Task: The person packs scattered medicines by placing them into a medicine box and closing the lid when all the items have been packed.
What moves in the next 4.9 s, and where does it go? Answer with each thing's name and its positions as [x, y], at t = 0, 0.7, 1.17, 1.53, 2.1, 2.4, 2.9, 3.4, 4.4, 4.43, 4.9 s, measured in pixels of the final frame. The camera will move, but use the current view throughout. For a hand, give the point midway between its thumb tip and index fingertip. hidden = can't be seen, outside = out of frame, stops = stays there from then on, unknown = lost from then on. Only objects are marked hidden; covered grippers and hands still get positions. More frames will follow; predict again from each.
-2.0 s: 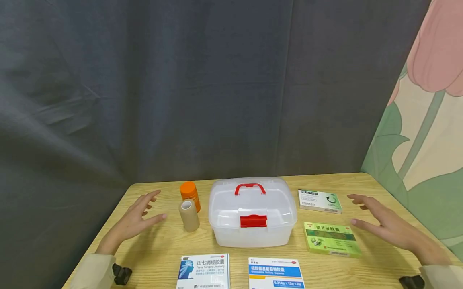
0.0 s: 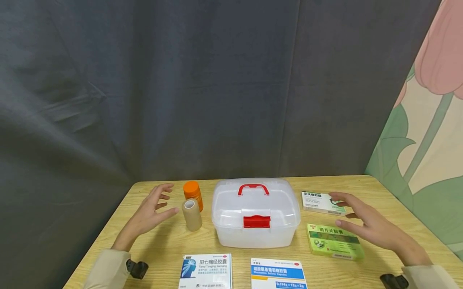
left hand: [181, 197] [187, 198] [190, 199] [194, 199] [203, 201] [206, 203] [208, 204] [210, 203] [221, 204] stops
right hand: [337, 207] [335, 207] [332, 206] [329, 206] [323, 205] [321, 206] [318, 206] [313, 206] [304, 207] [303, 207] [299, 206]

